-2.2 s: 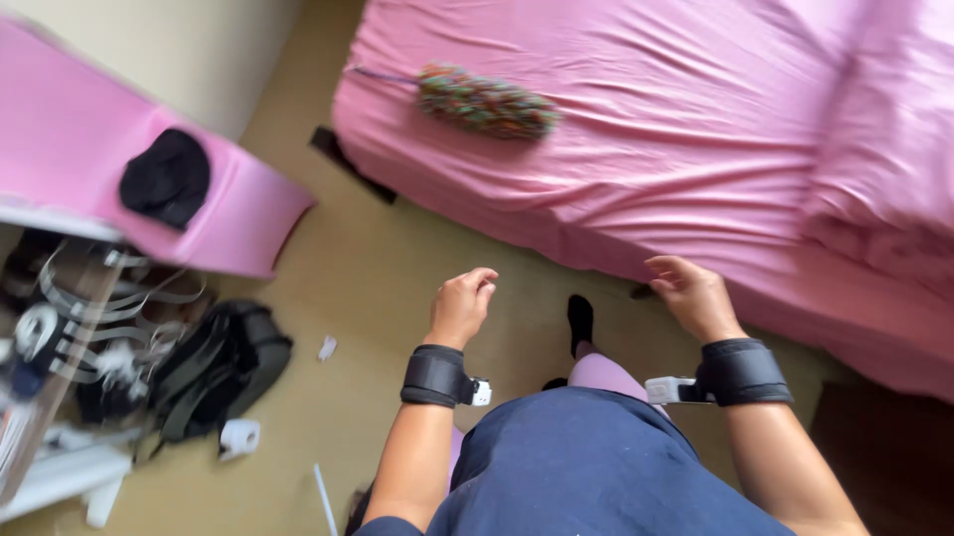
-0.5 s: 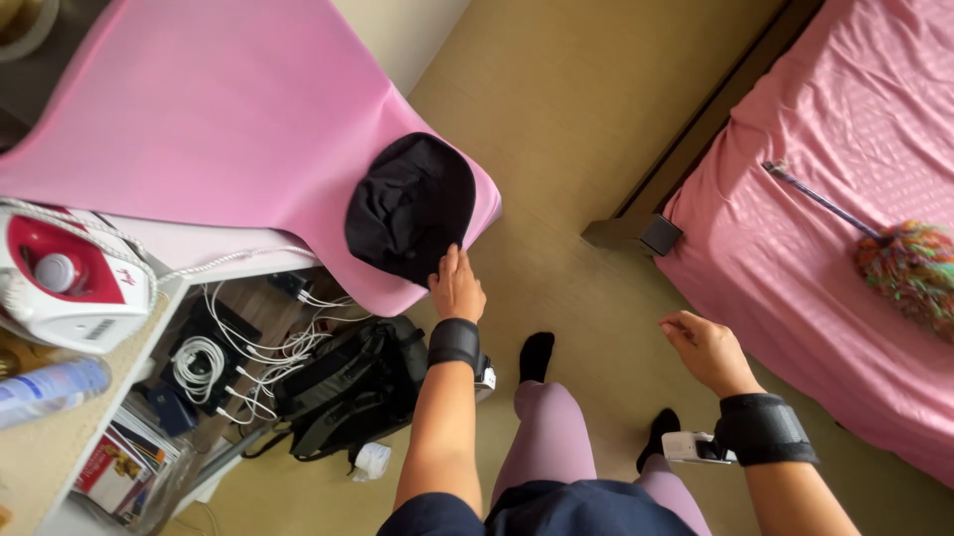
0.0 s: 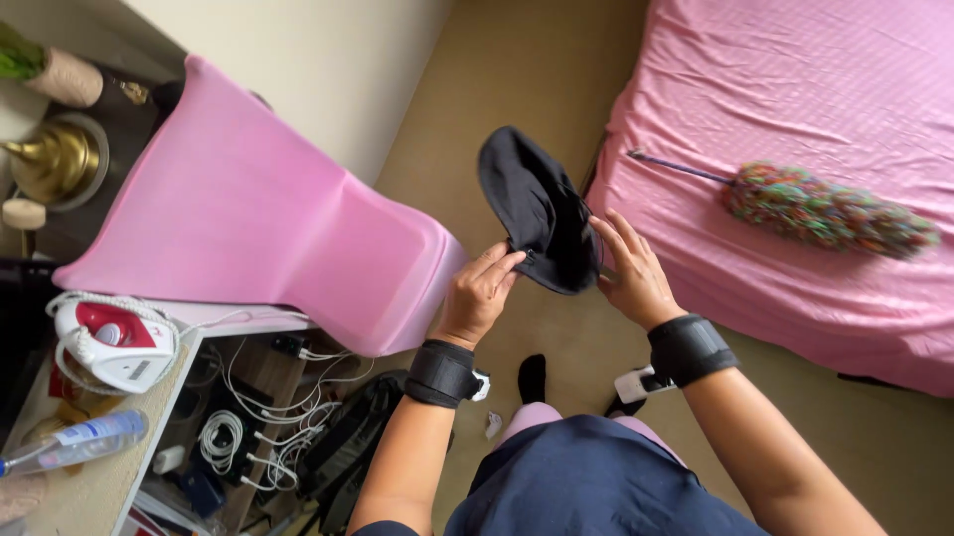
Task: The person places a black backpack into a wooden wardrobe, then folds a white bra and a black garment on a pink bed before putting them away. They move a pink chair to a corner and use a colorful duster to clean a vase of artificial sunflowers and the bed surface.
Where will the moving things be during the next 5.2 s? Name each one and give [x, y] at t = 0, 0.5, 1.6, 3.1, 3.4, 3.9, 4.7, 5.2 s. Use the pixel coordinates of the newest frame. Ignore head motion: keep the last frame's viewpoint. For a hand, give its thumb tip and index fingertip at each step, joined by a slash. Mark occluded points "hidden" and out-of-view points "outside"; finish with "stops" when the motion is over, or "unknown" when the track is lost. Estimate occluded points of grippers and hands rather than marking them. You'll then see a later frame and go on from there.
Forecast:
black bucket hat: [540, 211] [735, 356] outside outside outside outside outside outside
left hand: [509, 275]/[517, 250] [698, 291]/[696, 281] outside outside [947, 236]/outside [940, 181]/outside outside outside
right hand: [599, 282]/[595, 219] [696, 381]/[683, 330] [869, 312]/[877, 258] outside outside outside outside outside

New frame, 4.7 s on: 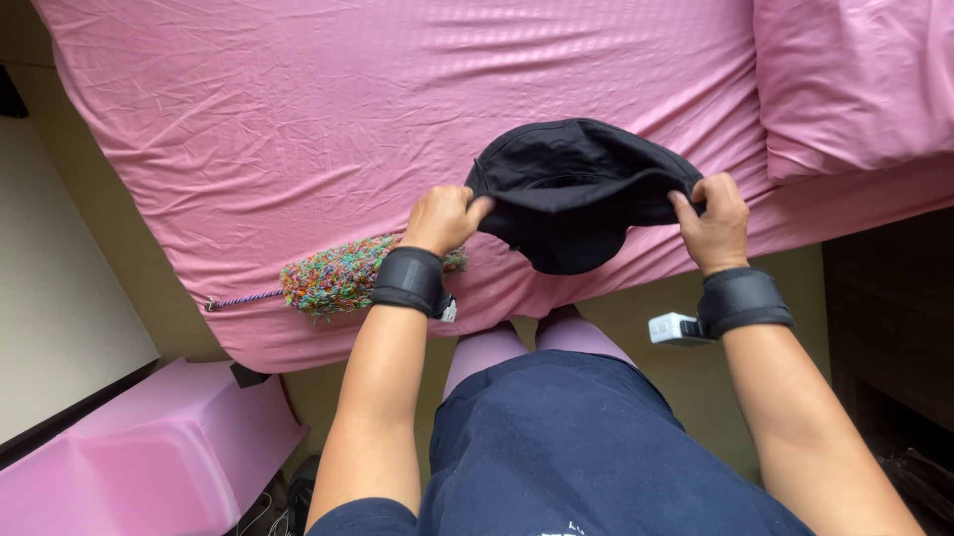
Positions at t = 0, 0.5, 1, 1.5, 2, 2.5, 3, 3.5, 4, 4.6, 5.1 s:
black bucket hat: [581, 191] [577, 173] [591, 170] [576, 183] [608, 205] [607, 195] [646, 218] [821, 397] outside outside outside
left hand: [488, 203]/[466, 208] [521, 230]/[542, 217] [495, 188]/[502, 182] [475, 210]/[479, 216] [582, 218]/[586, 215] [550, 195]/[587, 190] [610, 240]/[661, 225] [801, 421]/[796, 397] [953, 470]/[917, 438] outside outside
right hand: [674, 194]/[697, 195] [583, 253]/[581, 208] [566, 246]/[545, 218] [561, 263]/[558, 242] [540, 291]/[571, 260] [617, 247]/[642, 249] [662, 258]/[641, 246] [806, 423]/[829, 386] outside outside outside

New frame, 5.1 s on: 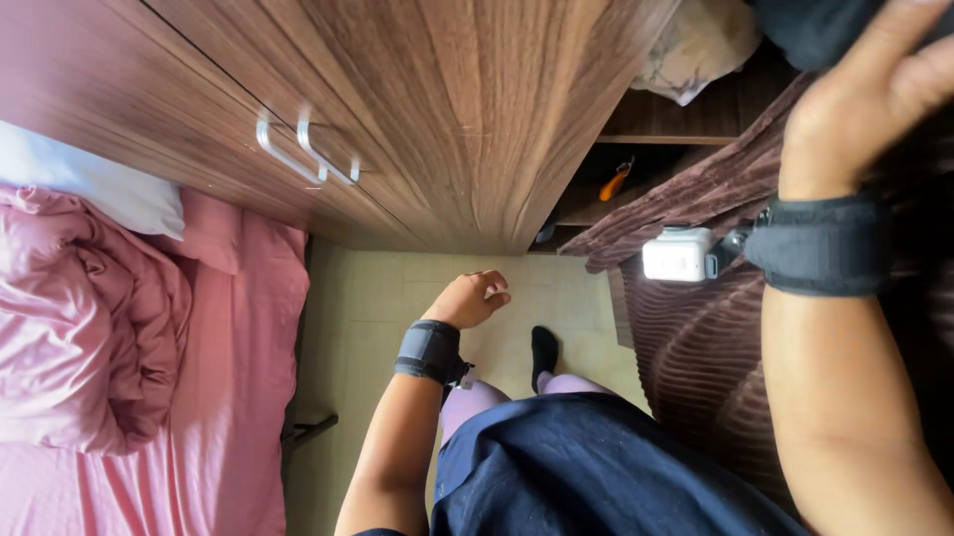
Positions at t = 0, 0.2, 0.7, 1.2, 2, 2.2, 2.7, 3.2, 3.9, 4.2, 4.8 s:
black bucket hat: [820, 27] [771, 11] [756, 13] [761, 63] [784, 56] hidden hidden hidden hidden hidden hidden
left hand: [507, 297]/[503, 288] [513, 296]/[511, 286] [570, 276]/[571, 265] [611, 239]/[619, 215] [505, 293]/[506, 287] [398, 380]/[397, 374] outside outside outside outside outside
right hand: [889, 13]/outside [765, 55]/[866, 12] [716, 64]/outside [779, 97]/[786, 89] [644, 201]/[640, 202] [473, 314]/[464, 312] outside outside outside outside outside

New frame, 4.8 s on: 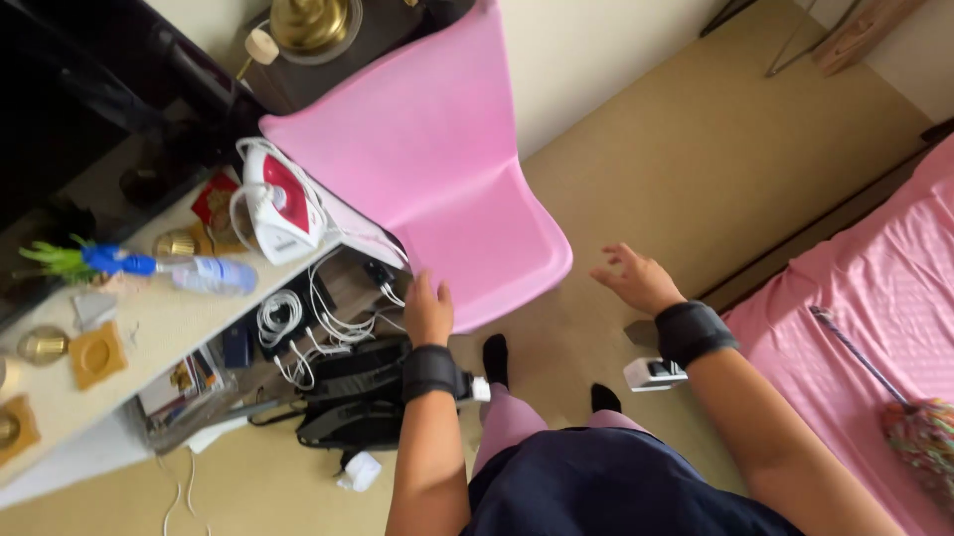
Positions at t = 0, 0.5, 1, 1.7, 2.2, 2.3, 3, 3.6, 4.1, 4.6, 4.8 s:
pink covered chair: [440, 186] [440, 186] [455, 191] [550, 206] [648, 215] [658, 214] [681, 145] [725, 89] [752, 58] [742, 45] [744, 31]
left hand: [443, 284]/[427, 271] [323, 110]/[259, 83] [306, 121]/[281, 98] [433, 84]/[426, 49] [576, 113]/[589, 71] [589, 116]/[604, 77] outside outside outside outside outside
right hand: [591, 278]/[605, 253] [532, 96]/[555, 68] [493, 40]/outside [665, 93]/[697, 78] [850, 169]/[897, 170] [866, 167]/[916, 167] [885, 55]/outside [864, 67]/[911, 42] outside outside outside

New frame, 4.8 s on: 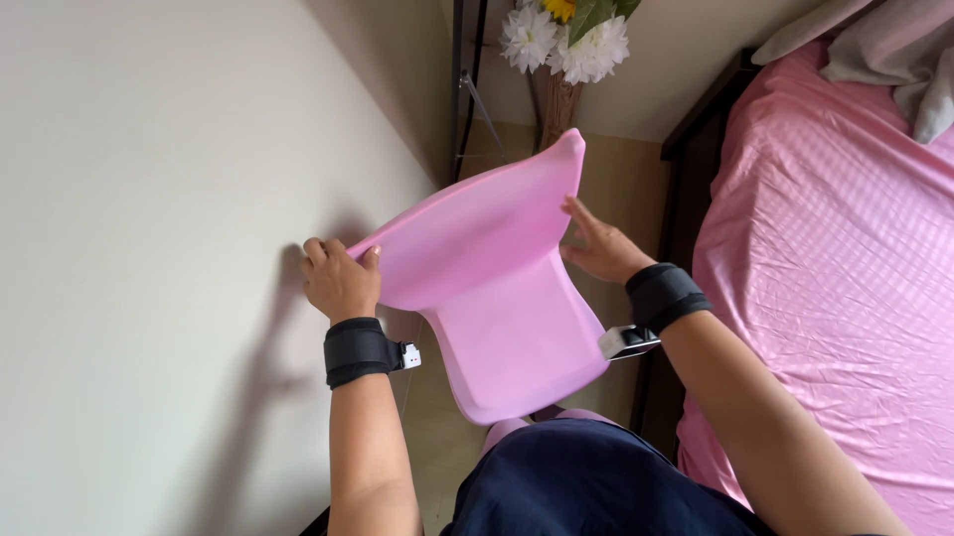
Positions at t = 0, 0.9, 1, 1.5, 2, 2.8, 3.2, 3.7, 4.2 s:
pink covered chair: [489, 280] [441, 252] [435, 248] [429, 225] [429, 216] [422, 225] stops
multicolored fluffy duster: outside outside outside outside outside outside outside outside [883, 421]
left hand: [379, 250]/[345, 252] [342, 294]/[318, 314] [344, 299]/[323, 322] [344, 260]/[329, 280] [363, 271]/[341, 257] [656, 421]/[667, 408] [724, 504]/[730, 495] [665, 477]/[664, 470] [660, 463]/[660, 437]
right hand: [562, 249]/[570, 188] [574, 279]/[565, 236] [582, 276]/[573, 234] [593, 283]/[585, 257] [607, 298]/[605, 286] [817, 520]/[836, 515] outside outside [758, 444]/[783, 429]

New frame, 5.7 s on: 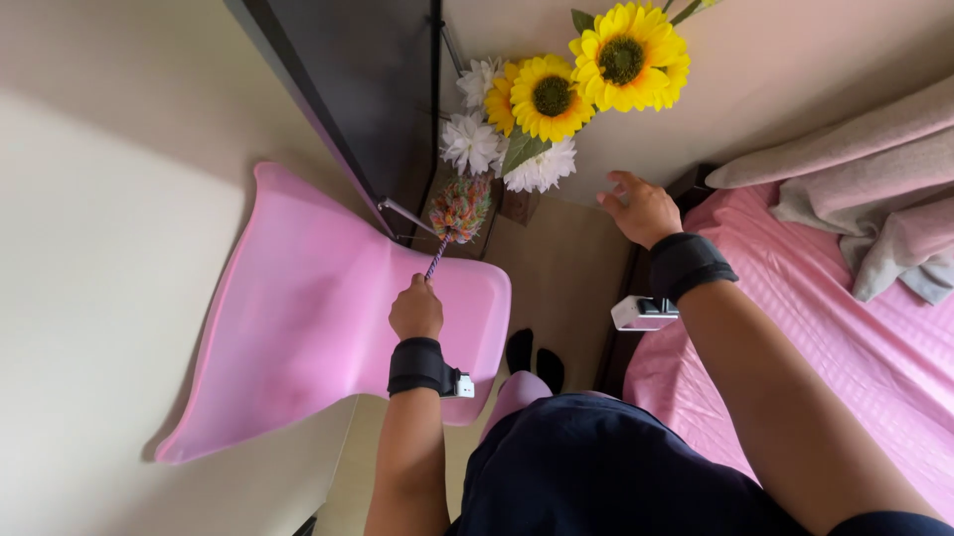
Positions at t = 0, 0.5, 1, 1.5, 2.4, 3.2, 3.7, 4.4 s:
multicolored fluffy duster: [459, 211] [531, 226] [470, 211] [494, 217] [496, 223] [505, 224] [522, 230] [516, 212]
tall vase of artificial sunflowers: [552, 107] [552, 107] [552, 107] [552, 107] [594, 121] [658, 133] [636, 119] [621, 131]
left hand: [428, 280]/[424, 283] [450, 269]/[450, 270] [430, 261]/[425, 266] [452, 266]/[449, 271] [480, 279]/[475, 284] [484, 273]/[479, 282] [487, 275]/[482, 285] [480, 258]/[476, 265]
right hand: [601, 198]/[611, 176] [612, 131]/[635, 114] [591, 160]/[588, 161] [600, 201]/[604, 200] [557, 188]/[549, 170] [599, 176]/[590, 157] [650, 181]/[637, 169] [686, 215]/[682, 202]

